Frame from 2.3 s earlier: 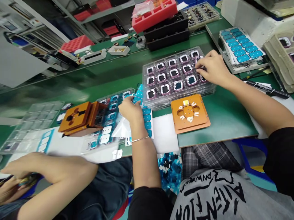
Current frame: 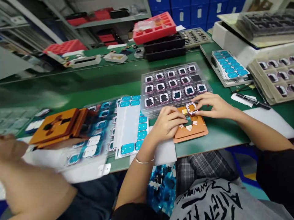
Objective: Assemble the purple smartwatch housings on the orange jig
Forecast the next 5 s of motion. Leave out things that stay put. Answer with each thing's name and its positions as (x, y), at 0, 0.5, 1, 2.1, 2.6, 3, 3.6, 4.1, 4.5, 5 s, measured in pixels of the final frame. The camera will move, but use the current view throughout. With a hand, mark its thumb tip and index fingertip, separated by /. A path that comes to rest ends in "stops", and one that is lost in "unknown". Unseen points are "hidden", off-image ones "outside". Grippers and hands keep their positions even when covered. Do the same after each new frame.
purple smartwatch housing: (192, 108) (193, 109) (190, 117) (193, 117) (192, 118) (200, 102) (196, 76) (197, 77) stops
purple smartwatch housing: (185, 80) (185, 80) (185, 80) (185, 80) (185, 80) (185, 80) (185, 80) (186, 80) (192, 94) (196, 110)
teal-filmed watch glass: (188, 121) (189, 121) (189, 118) (190, 117) (191, 118) (199, 102) (199, 92) (199, 85) (199, 78) (199, 78)
teal-filmed watch glass: hidden hidden hidden hidden hidden hidden hidden (176, 115) (187, 121) (188, 122)
left hand: (177, 121)/(187, 123) (178, 121)/(187, 123) (184, 123)/(182, 113) (189, 128)/(188, 106) (129, 102)/(124, 98) (136, 107)/(133, 99) (133, 110)/(136, 102) (170, 115)/(170, 109) (180, 121)/(187, 124) (182, 125)/(188, 123)
right hand: (195, 113)/(196, 112) (194, 114)/(193, 112) (192, 123)/(190, 119) (190, 129)/(191, 111) (193, 127)/(190, 112) (198, 110)/(198, 95) (195, 76)/(192, 77) (186, 87)/(181, 80) (193, 98)/(187, 97) (198, 115)/(194, 113)

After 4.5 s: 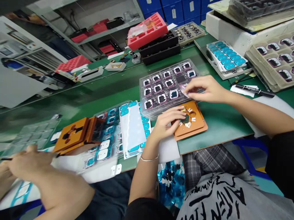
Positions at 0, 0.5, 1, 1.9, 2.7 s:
purple smartwatch housing: (185, 90) (190, 106) (189, 108) (185, 116) (186, 116)
left hand: (178, 119)/(185, 121) (181, 122)/(187, 120) (184, 124)/(187, 121) (187, 123)/(181, 114) (188, 123)/(186, 110)
right hand: (187, 94)/(183, 94) (194, 111)/(191, 110) (193, 115)/(192, 111) (188, 122)/(187, 119) (188, 127)/(182, 112)

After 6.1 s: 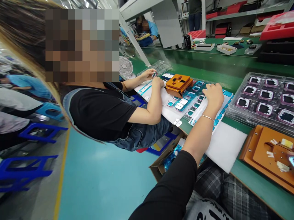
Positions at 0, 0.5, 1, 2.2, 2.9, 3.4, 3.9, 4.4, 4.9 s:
purple smartwatch housing: (288, 99) (288, 99) (288, 99) outside outside (286, 153) (285, 153) outside outside
teal-filmed watch glass: hidden (284, 128) (279, 154) (281, 154) (282, 155) (287, 154) (287, 154) outside outside
left hand: (217, 89)/(217, 88) (280, 119)/(277, 124) (268, 138)/(278, 158) (263, 137)/(277, 158) (267, 140)/(276, 158) (287, 168)/(280, 143) outside/(283, 146) outside (230, 76)/(232, 78)

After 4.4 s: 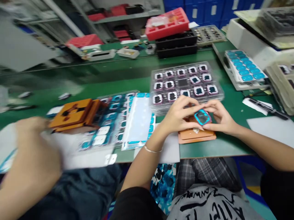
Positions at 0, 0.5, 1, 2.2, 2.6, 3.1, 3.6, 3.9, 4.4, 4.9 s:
purple smartwatch housing: (203, 117) (206, 114) (205, 115) (195, 83) (190, 82) (184, 81) stops
teal-filmed watch glass: hidden hidden hidden (145, 66) (174, 76) (196, 107) (194, 119) (195, 121) stops
left hand: (205, 130)/(209, 108) (129, 82)/(134, 82) (147, 100)/(137, 89) (152, 84)/(147, 70) (171, 94)/(174, 80) (174, 101)/(179, 106) (175, 106)/(174, 115) (175, 107)/(176, 115) (181, 116)/(188, 126) (187, 123)/(197, 128)
right hand: (203, 130)/(205, 109) (205, 123)/(208, 108) (203, 125)/(207, 109) (194, 93)/(190, 79) (180, 86)/(183, 75) (198, 107)/(197, 96) (196, 118)/(189, 119) (194, 119)/(187, 118) (195, 97)/(193, 97) (195, 78)/(192, 79)

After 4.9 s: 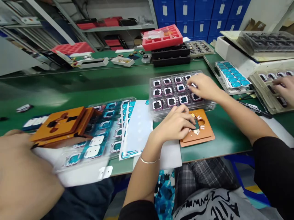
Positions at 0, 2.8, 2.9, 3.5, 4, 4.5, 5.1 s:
purple smartwatch housing: hidden (204, 120) (203, 120) (196, 121) (203, 121) stops
left hand: (187, 125)/(196, 130) (192, 125)/(195, 129) (190, 125)/(194, 128) (200, 131)/(192, 116) (193, 117)/(193, 117) (192, 118)/(192, 119) (194, 125)/(189, 120)
right hand: (191, 84)/(188, 85) (208, 127)/(205, 124) (208, 127)/(206, 123) (198, 128)/(199, 122) (205, 126)/(204, 124) (206, 128)/(209, 125) (207, 129)/(204, 122)

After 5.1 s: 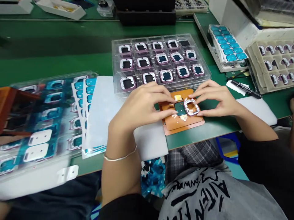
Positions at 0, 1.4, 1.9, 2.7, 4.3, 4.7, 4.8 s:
purple smartwatch housing: (192, 108) (194, 104) (188, 35) hidden hidden hidden hidden
teal-filmed watch glass: (180, 109) (193, 104) hidden hidden hidden hidden hidden
teal-filmed watch glass: hidden hidden hidden (98, 52) hidden outside (91, 55)
white backing sheet: (102, 111) (102, 111) (114, 104) (85, 74) outside hidden hidden
left hand: (180, 113)/(174, 106) (194, 113)/(196, 97) (107, 84)/(86, 77) (102, 76)/(85, 68) unknown
right hand: (195, 117)/(192, 108) (194, 120)/(192, 94) (187, 49)/(186, 31) (135, 53)/(115, 36) unknown

